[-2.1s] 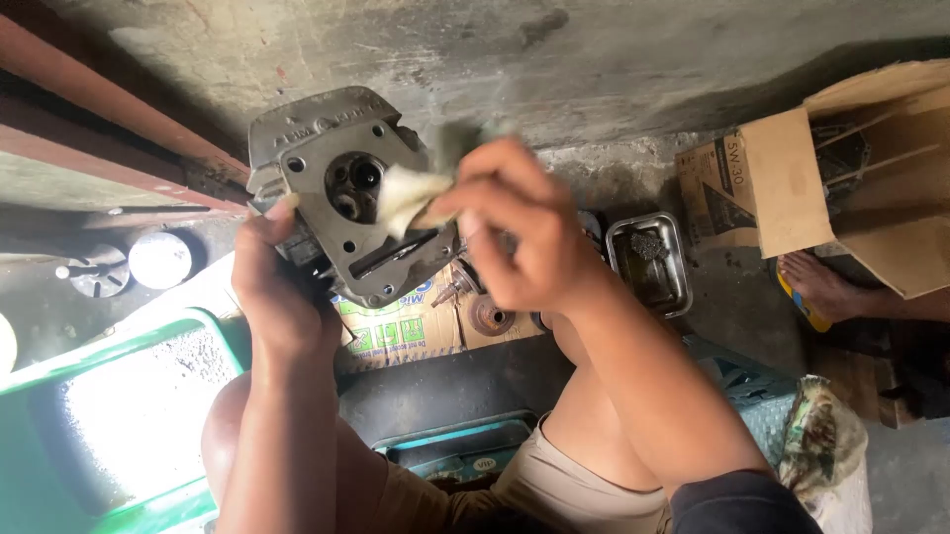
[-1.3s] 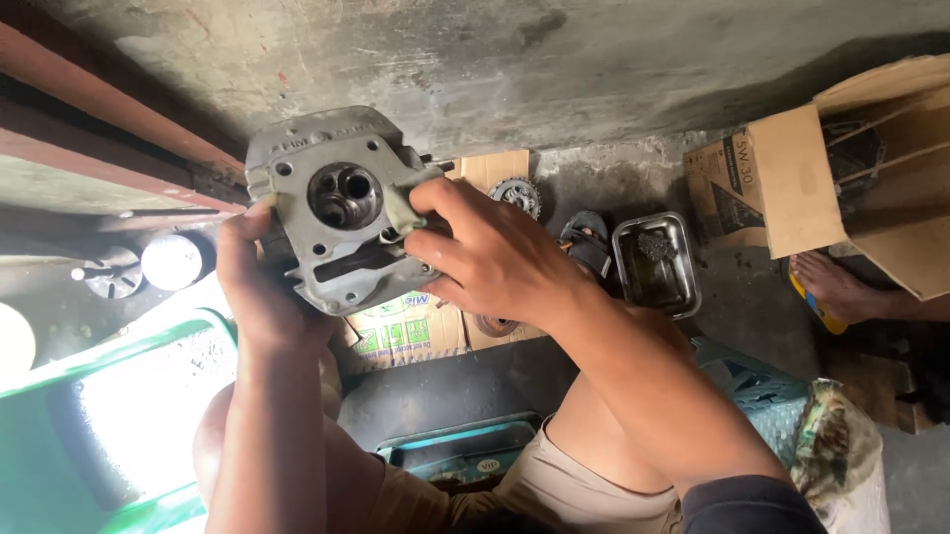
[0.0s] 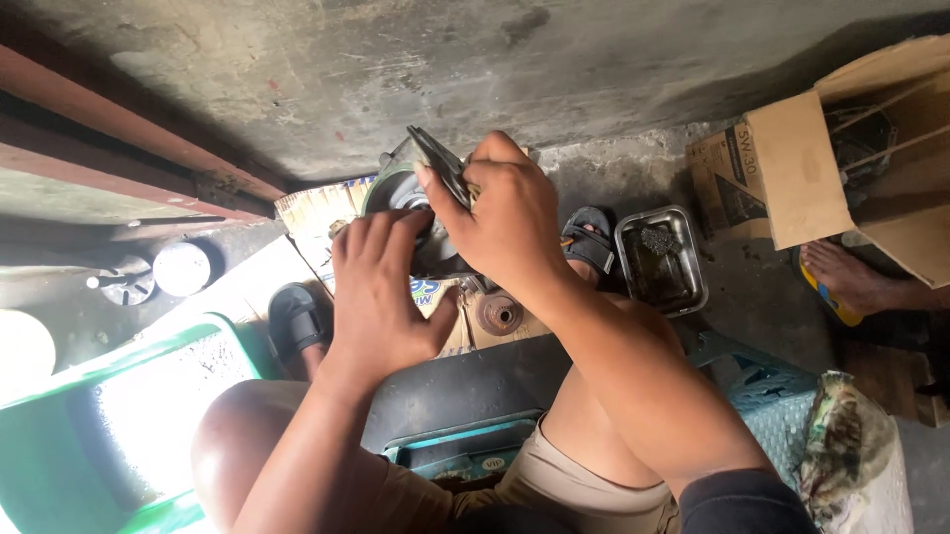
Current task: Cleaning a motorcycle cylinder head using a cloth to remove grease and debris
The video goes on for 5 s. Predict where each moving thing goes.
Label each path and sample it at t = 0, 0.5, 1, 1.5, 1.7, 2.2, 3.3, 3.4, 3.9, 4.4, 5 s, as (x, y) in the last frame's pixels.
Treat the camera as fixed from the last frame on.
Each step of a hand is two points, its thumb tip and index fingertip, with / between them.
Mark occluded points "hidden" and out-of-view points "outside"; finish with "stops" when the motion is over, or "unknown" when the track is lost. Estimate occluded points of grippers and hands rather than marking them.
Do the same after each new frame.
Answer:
gray metal cylinder head: (423, 208) (410, 215) (414, 217) (422, 211) (419, 214) (423, 220) (402, 192) (401, 192) (407, 218) (396, 224) (392, 224)
greasy pale cloth: (472, 190) (452, 197) (455, 199) (473, 193) (471, 203) (472, 209) (425, 224) (422, 228) (509, 144) (427, 207) (451, 208)
left hand: (450, 301)/(432, 222) (450, 281)/(412, 239) (425, 286)/(414, 234) (423, 269)/(413, 237) (403, 270)/(392, 245) (403, 279)/(393, 240) (430, 252)/(321, 182) (432, 255)/(315, 182) (405, 287)/(329, 186) (427, 293)/(327, 186) (426, 296)/(303, 186)
right hand: (424, 176)/(472, 202) (404, 191)/(451, 217) (403, 189)/(457, 218) (409, 199)/(475, 218) (437, 233)/(455, 238) (437, 224)/(457, 231) (380, 227)/(407, 226) (392, 224)/(392, 214) (498, 171)/(493, 150) (399, 229)/(401, 229) (427, 200)/(430, 193)

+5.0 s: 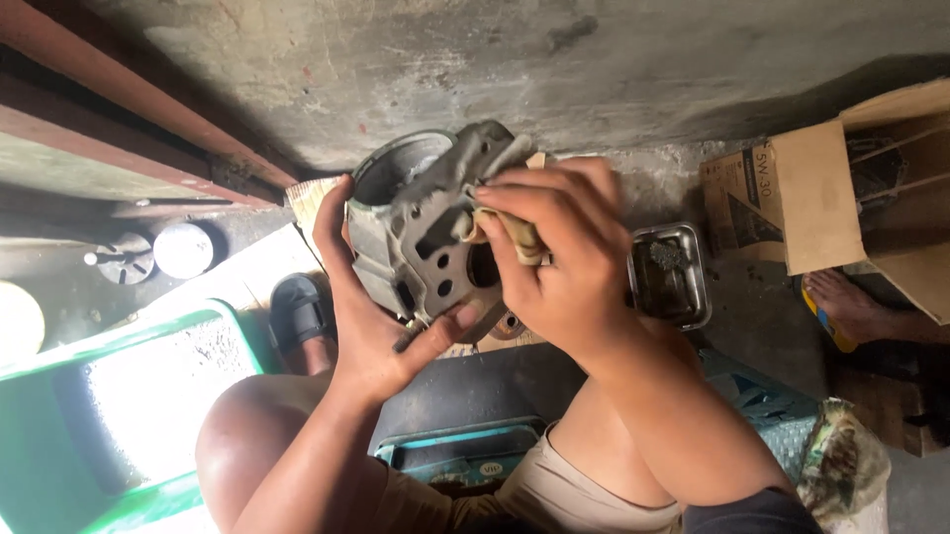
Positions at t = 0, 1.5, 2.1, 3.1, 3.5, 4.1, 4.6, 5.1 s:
gray metal cylinder head: (438, 230) (427, 213) (434, 228) (441, 236) (431, 228) (422, 230) (408, 207) (393, 191)
greasy pale cloth: (505, 220) (454, 247) (479, 238) (476, 203) (484, 216) (500, 192) (461, 203) (450, 227)
left hand: (468, 306)/(348, 184) (451, 292)/(351, 178) (470, 305)/(362, 181) (471, 301)/(377, 185) (455, 296)/(354, 179) (451, 294)/(345, 181) (423, 277)/(340, 179) (404, 266)/(320, 180)
right hand: (482, 209)/(484, 202) (433, 266)/(434, 224) (475, 228)/(466, 236) (466, 210)/(449, 189) (473, 214)/(457, 210) (482, 191)/(467, 182) (463, 231)/(437, 217) (451, 253)/(432, 248)

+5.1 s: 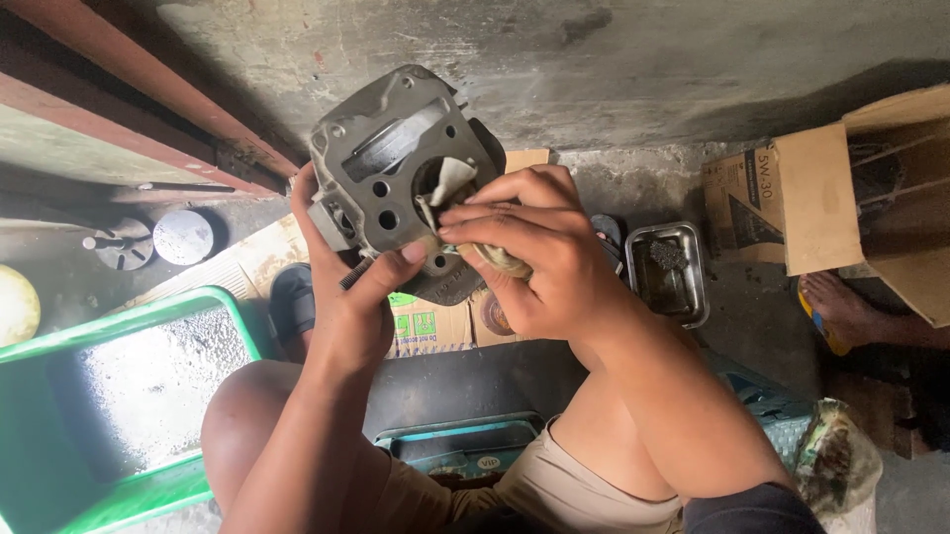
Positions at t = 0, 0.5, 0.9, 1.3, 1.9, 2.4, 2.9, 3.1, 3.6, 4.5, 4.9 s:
gray metal cylinder head: (407, 178) (364, 159) (363, 160) (356, 158) (353, 163) (368, 165) (371, 172) (368, 175) (370, 162) (366, 146) (355, 149)
greasy pale cloth: (463, 215) (401, 256) (452, 211) (431, 257) (441, 155) (424, 181) (397, 212) (395, 203) (483, 147) (402, 255) (382, 249)
left hand: (416, 253)/(332, 165) (366, 223)/(313, 174) (369, 217)/(307, 156) (356, 218)/(313, 164) (348, 207)/(374, 196) (360, 220)/(384, 208) (366, 220)/(322, 189) (365, 212)/(382, 205) (330, 204)/(387, 187) (297, 201)/(359, 153) (297, 204)/(358, 171)
right hand: (463, 241)/(446, 235) (417, 312)/(387, 301) (498, 235)/(472, 223) (396, 317)/(387, 231) (428, 256)/(405, 200) (426, 246)/(423, 221) (381, 265)/(365, 261) (394, 255)/(381, 247) (503, 156)/(495, 154) (403, 266)/(409, 253) (385, 262)/(387, 252)

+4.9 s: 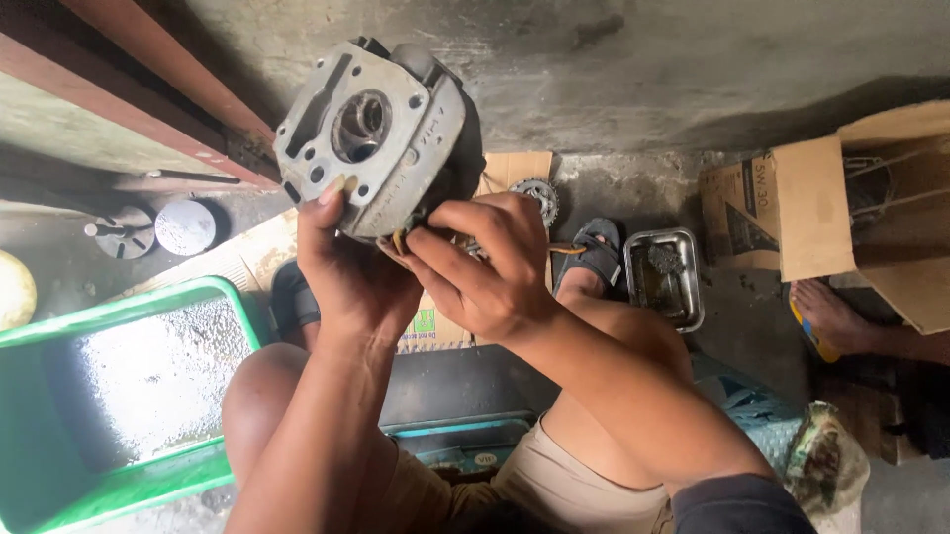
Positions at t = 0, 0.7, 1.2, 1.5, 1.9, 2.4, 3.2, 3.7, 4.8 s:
gray metal cylinder head: (380, 141) (362, 152) (367, 152) (370, 153) (367, 159) (416, 155) (463, 167) (511, 219) (464, 261)
greasy pale cloth: (404, 237) (388, 238) (442, 222) (385, 224) (465, 186) (513, 220) (577, 142) (572, 127) (465, 151)
left hand: (321, 192)/(381, 162) (346, 192)/(384, 177) (339, 179)/(394, 172) (339, 184)/(389, 165) (336, 164)/(401, 163) (366, 204)/(409, 164) (379, 216)/(428, 174) (440, 231)/(480, 214) (356, 239)/(456, 204)
right hand: (406, 251)/(408, 241) (401, 233)/(409, 240) (442, 196)/(444, 201) (400, 228)/(394, 230) (480, 152)/(477, 155) (533, 122)/(524, 131) (607, 145)/(583, 136) (570, 127)/(567, 134) (466, 143)/(483, 155)

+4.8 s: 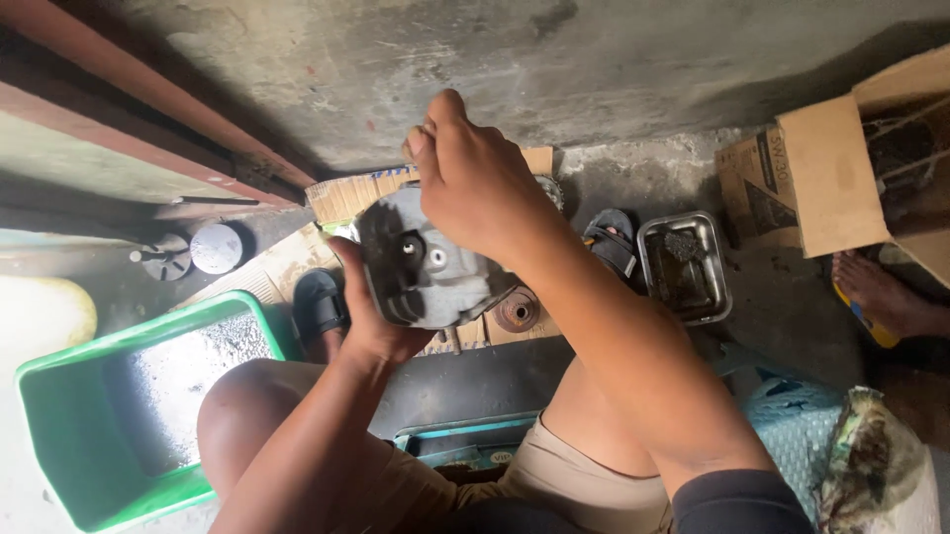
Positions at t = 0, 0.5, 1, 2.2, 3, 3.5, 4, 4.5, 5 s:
gray metal cylinder head: (433, 252) (303, 212) (327, 193) (340, 180) (334, 185) (326, 184) (316, 175) (317, 174) (303, 177)
greasy pale cloth: (416, 145) (160, 59) (389, 162) (399, 130) (395, 160) (393, 174) (351, 203) (358, 184) (339, 233)
left hand: (329, 238)/(433, 200) (169, 212)/(289, 108) (177, 221)/(312, 111) (247, 190)/(330, 112) (240, 201)/(307, 135) (224, 203)/(293, 138) (228, 212)/(295, 148) (228, 201)/(289, 146) (222, 205)/(263, 158)
right hand: (414, 137)/(435, 148) (150, 61)/(159, 82) (409, 189)/(436, 179) (414, 186)/(375, 152) (383, 173)/(377, 165) (406, 173)/(403, 148) (354, 211)/(340, 192) (387, 183)/(373, 162) (351, 247)/(362, 256)

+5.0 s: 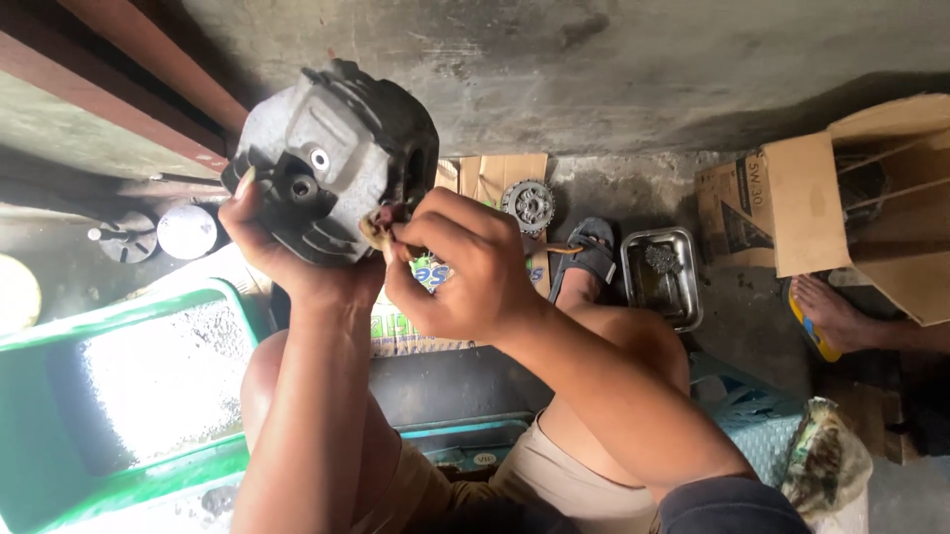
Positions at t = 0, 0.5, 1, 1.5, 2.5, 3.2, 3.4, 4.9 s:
gray metal cylinder head: (334, 163) (380, 173) (315, 151) (341, 160) (348, 159) (392, 167) (381, 166) (431, 218)
greasy pale cloth: (384, 225) (372, 199) (338, 236) (371, 219) (360, 237) (311, 235) hidden (437, 259)
left hand: (248, 186)/(292, 139) (305, 192)/(353, 161) (209, 185)/(258, 149) (258, 191)/(304, 161) (252, 186)/(290, 159) (278, 198)/(314, 238) (409, 182)/(341, 170) (413, 236)/(420, 175)
right hand: (396, 241)/(406, 251) (363, 222)/(352, 219) (378, 266)/(349, 244) (353, 234)/(346, 235) (364, 279)/(338, 256) (355, 252)/(324, 228) (344, 257)/(314, 222) (410, 173)/(390, 152)

